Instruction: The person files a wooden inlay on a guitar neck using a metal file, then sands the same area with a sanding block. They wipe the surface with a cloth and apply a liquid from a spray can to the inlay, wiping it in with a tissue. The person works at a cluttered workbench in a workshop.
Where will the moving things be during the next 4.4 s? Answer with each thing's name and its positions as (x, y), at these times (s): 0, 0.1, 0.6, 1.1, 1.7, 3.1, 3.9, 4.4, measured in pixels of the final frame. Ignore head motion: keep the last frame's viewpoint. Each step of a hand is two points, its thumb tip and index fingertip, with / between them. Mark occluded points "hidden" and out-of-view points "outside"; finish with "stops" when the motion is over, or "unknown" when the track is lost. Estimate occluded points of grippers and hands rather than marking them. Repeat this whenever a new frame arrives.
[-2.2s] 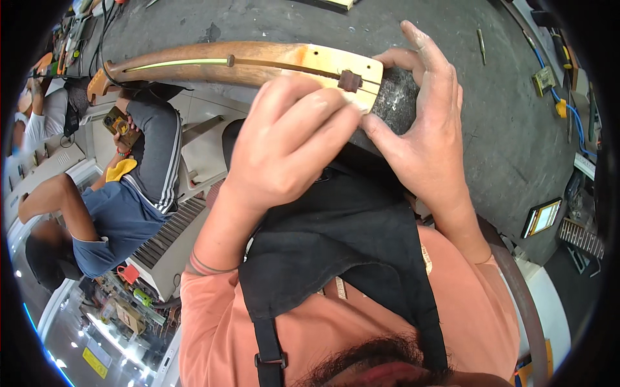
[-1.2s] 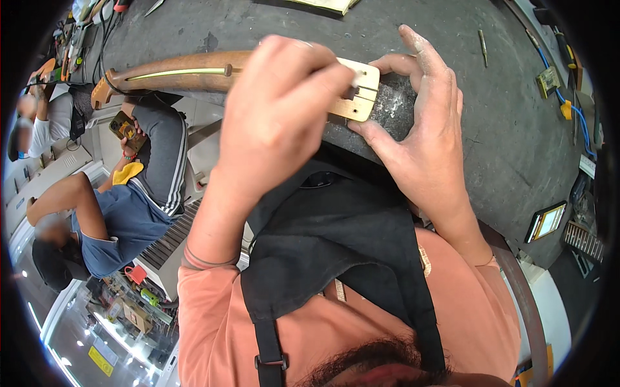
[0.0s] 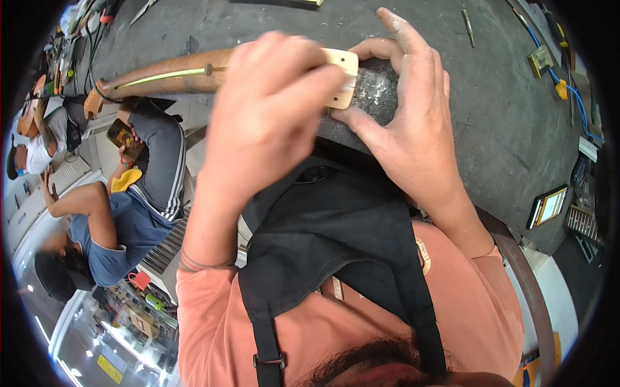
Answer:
wooden guitar neck: (211, 74) (183, 76) (181, 79) (215, 72) (204, 82) (202, 95) (209, 90) (180, 99)
small folded white tissue: (347, 81) (311, 48) (305, 60) (372, 139) (307, 186) (338, 103) (368, 105) (249, 187)
left hand: (318, 80)/(340, 65) (293, 69)/(312, 50) (280, 76)/(296, 58) (331, 122)/(353, 113) (283, 181)/(292, 175) (307, 121)/(315, 102) (335, 104)/(354, 93) (240, 188)/(238, 180)
right hand: (355, 104)/(388, 14) (355, 105)/(387, 15) (349, 108)/(380, 12) (351, 106)/(387, 11) (351, 102)/(386, 10) (350, 111)/(370, 14) (351, 107)/(396, 10) (366, 97)/(387, 8)

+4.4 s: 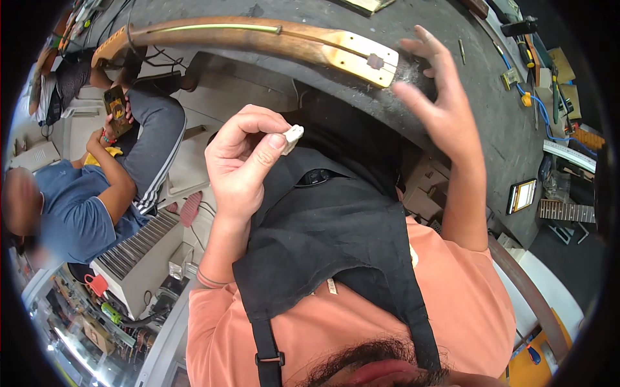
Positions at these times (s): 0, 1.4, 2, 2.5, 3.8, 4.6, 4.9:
wooden guitar neck: (271, 37) (271, 37) (271, 37) (261, 29) (261, 40) stops
left hand: (282, 137)/(281, 128) (419, 15)/outside (468, 140)/(477, 84) (317, 80)/(326, 50) (356, 159)/(369, 153) (315, 165)/(333, 149) (286, 123)/(301, 106)
right hand: (396, 82)/(419, 27) (452, 102)/(461, 81) (471, 101)/(492, 83) (460, 111)/(480, 81) (451, 99)/(462, 88) (453, 97)/(447, 92) (457, 93)/(460, 79)

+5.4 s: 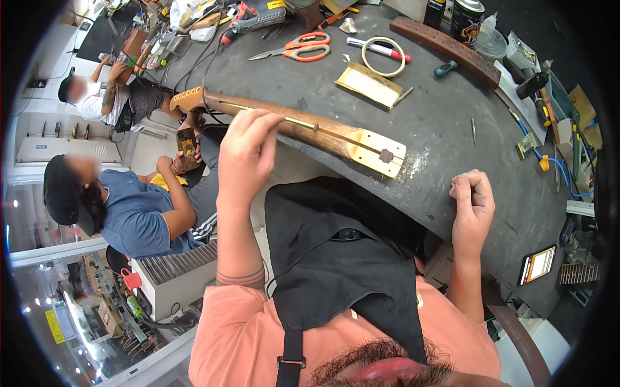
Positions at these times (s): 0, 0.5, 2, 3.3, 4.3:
wooden guitar neck: (300, 126) (263, 111) (307, 128) (309, 132) (293, 123)
light green truss rod: (281, 117) (259, 110) (305, 129) (309, 133) (293, 124)
left hand: (279, 130)/(283, 117) (313, 130)/(316, 122) (375, 163)/(385, 154) (374, 173)/(389, 157) (352, 163)/(366, 146)
right hand: (460, 176)/(458, 190) (389, 158)/(391, 143) (414, 174)/(418, 166) (415, 172)/(421, 165) (397, 176)/(400, 161)

